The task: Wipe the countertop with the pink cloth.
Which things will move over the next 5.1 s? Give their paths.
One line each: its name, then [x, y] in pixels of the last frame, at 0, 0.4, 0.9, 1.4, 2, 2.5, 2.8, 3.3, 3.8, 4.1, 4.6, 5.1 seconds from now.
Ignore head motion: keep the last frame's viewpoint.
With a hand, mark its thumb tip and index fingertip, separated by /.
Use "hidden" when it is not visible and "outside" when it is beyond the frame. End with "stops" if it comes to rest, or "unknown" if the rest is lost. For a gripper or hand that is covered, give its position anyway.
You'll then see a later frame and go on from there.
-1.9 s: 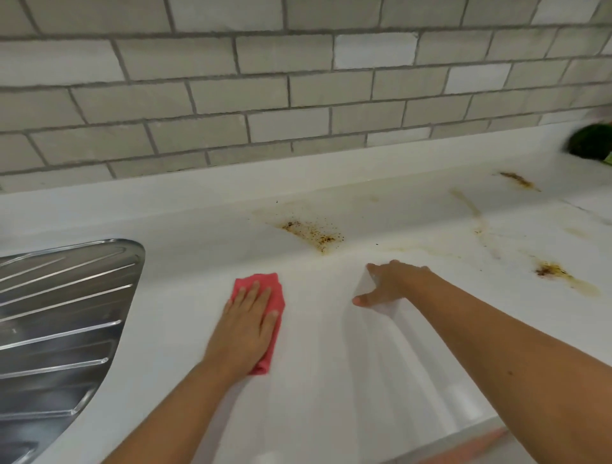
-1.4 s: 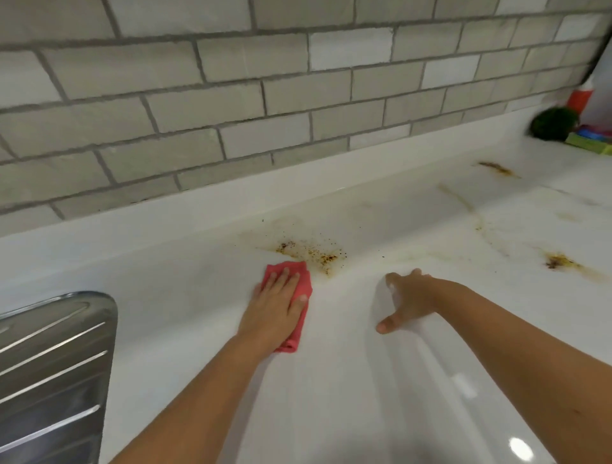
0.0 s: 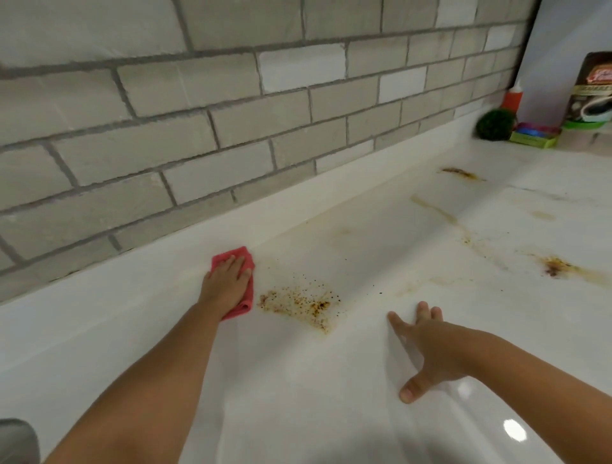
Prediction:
pink cloth: [232, 282] [257, 300] [260, 309] [241, 320] [311, 348] [358, 356] [307, 320] [323, 321] [246, 298] [255, 272] [212, 301] [310, 303]
left hand: [247, 266]/[241, 253] [271, 284]/[261, 264] [277, 290]/[261, 269] [255, 302]/[240, 281] [328, 328]/[320, 297] [372, 335]/[364, 299] [324, 302]/[308, 282] [342, 301]/[317, 279] [258, 284]/[243, 271] [269, 259]/[255, 248] [223, 285]/[216, 272] [321, 288]/[312, 266]
right hand: [398, 398]/[388, 305] [400, 398]/[390, 305] [399, 399]/[391, 305] [405, 372]/[423, 314] [406, 377]/[420, 298] [408, 375]/[420, 296] [407, 374]/[424, 299] [411, 378]/[423, 302] [409, 376]/[422, 295] [411, 374]/[424, 306] [409, 378]/[423, 299] [407, 378]/[428, 321]

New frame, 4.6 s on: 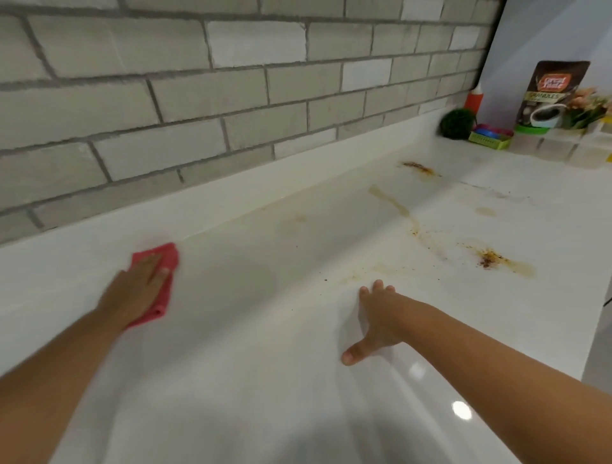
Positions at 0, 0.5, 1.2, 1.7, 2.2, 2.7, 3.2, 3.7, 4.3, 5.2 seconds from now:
pink cloth: [151, 284] [255, 288] [350, 312] [300, 294] [336, 369] [555, 433] [544, 408] [273, 449] [272, 385] [228, 241]
left hand: [164, 268]/[159, 254] [266, 273]/[261, 251] [367, 296]/[352, 269] [314, 278]/[299, 268] [365, 348]/[337, 311] [590, 415]/[556, 357] [580, 393]/[544, 339] [292, 418]/[254, 385] [293, 359]/[259, 333] [239, 227]/[229, 216]
right hand: [340, 361]/[364, 285] [338, 361]/[367, 307] [478, 352]/[504, 322] [482, 367]/[505, 321] [519, 367]/[531, 314] [559, 322]/[551, 307] [556, 318]/[542, 298] [479, 364]/[487, 340] [465, 363]/[479, 340] [356, 301]/[357, 237]

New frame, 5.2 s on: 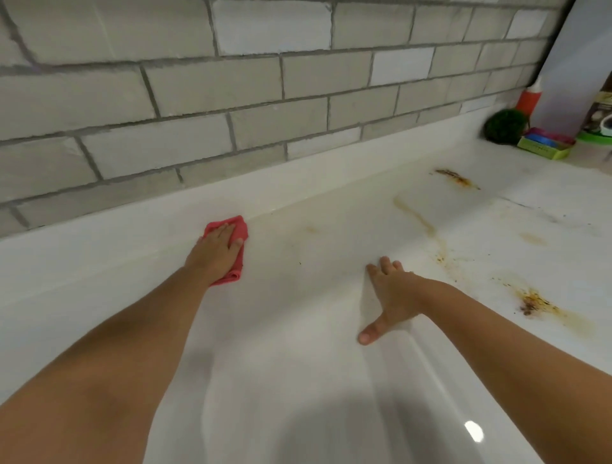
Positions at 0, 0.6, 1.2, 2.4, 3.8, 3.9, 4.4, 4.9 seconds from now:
pink cloth: [226, 250] [286, 241] [283, 247] [303, 293] [311, 415] outside outside [573, 404]
left hand: [238, 236]/[231, 222] [299, 230]/[298, 215] [297, 236]/[289, 221] [320, 280]/[311, 257] [332, 401]/[321, 353] outside/[362, 400] outside [374, 449]/[360, 389]
right hand: [359, 341]/[369, 260] [360, 344]/[367, 259] [359, 343]/[368, 258] [502, 424]/[548, 350] outside/[580, 392] outside/[581, 398] outside [557, 388]/[567, 349]

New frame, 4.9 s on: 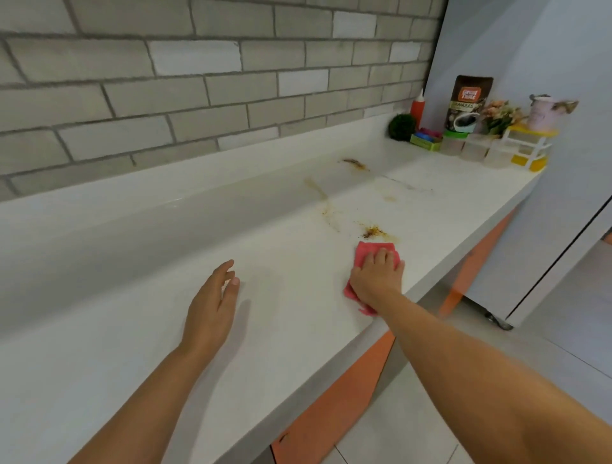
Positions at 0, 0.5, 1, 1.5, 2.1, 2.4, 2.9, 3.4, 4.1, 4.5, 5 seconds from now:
pink cloth: [373, 276] [371, 257] [397, 245] [395, 241] [372, 230] [369, 240] [369, 249] [373, 243] [427, 249] [306, 282] [397, 241]
left hand: [234, 276]/[234, 257] [261, 229]/[261, 221] [264, 225]/[261, 221] [267, 228]/[263, 225] [267, 228]/[262, 223] [266, 229]/[261, 223] [265, 228]/[259, 223] [265, 227]/[259, 223] [268, 228]/[261, 223] [250, 215]/[252, 213] [242, 213]/[246, 211]
right hand: [360, 265]/[375, 249] [355, 245]/[367, 233] [386, 231]/[397, 221] [384, 230]/[397, 221] [362, 222]/[367, 211] [360, 232]/[360, 219] [359, 237]/[355, 229] [366, 231]/[364, 222] [423, 237]/[421, 229] [279, 278]/[269, 262] [381, 227]/[387, 217]

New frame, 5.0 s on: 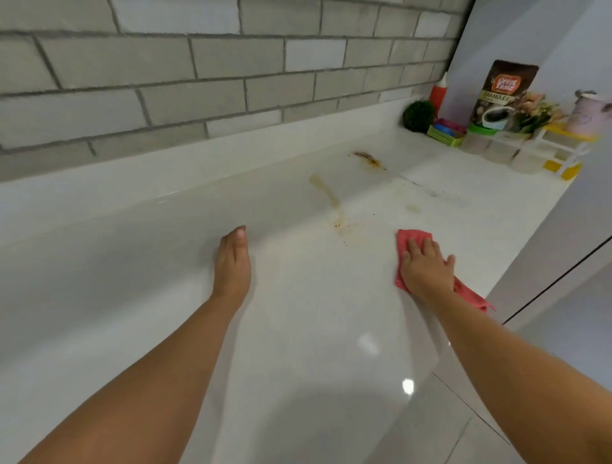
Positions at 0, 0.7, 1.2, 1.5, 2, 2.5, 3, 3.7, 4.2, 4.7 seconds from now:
pink cloth: [426, 269] [297, 270] [329, 273] [387, 236] [383, 227] [368, 230] [347, 238] [316, 238] [296, 180] [239, 196]
left hand: [238, 232]/[242, 225] [241, 232]/[247, 223] [245, 233]/[249, 225] [247, 234]/[249, 224] [251, 224]/[240, 219] [254, 220]/[241, 223] [249, 224]/[239, 223] [254, 219]/[240, 221] [238, 217]/[222, 214] [236, 216]/[220, 213]
right hand: [409, 251]/[413, 236] [272, 261]/[271, 241] [303, 265]/[298, 247] [367, 223]/[370, 211] [375, 212]/[375, 201] [348, 222]/[345, 204] [327, 228]/[319, 211] [296, 235]/[282, 216] [288, 171]/[296, 162] [227, 189]/[222, 178]

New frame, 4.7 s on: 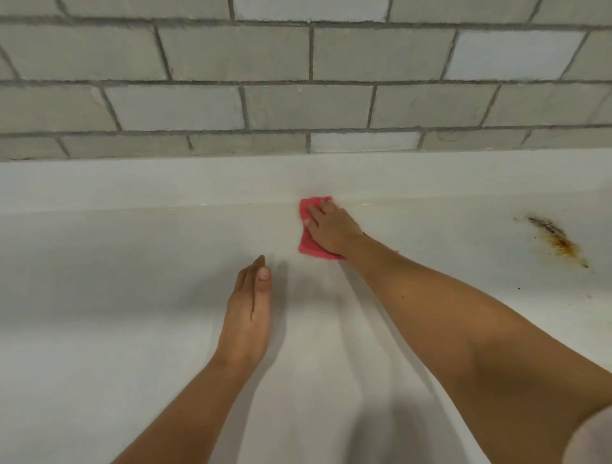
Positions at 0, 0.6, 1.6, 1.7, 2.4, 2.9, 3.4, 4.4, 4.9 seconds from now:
pink cloth: [322, 229] [326, 221] [311, 404] [258, 374] [242, 238] [315, 230] [289, 274] outside outside
left hand: [263, 270]/[266, 250] [260, 261]/[264, 250] [359, 377]/[342, 320] [296, 351]/[292, 297] [263, 223]/[266, 207] [342, 221]/[347, 203] [316, 260]/[314, 240] outside/[310, 415] outside/[291, 428]
right hand: [308, 216]/[313, 201] [313, 209]/[337, 195] [418, 331]/[428, 294] [416, 337]/[430, 290] [407, 336]/[427, 283] [405, 337]/[428, 286] outside outside outside

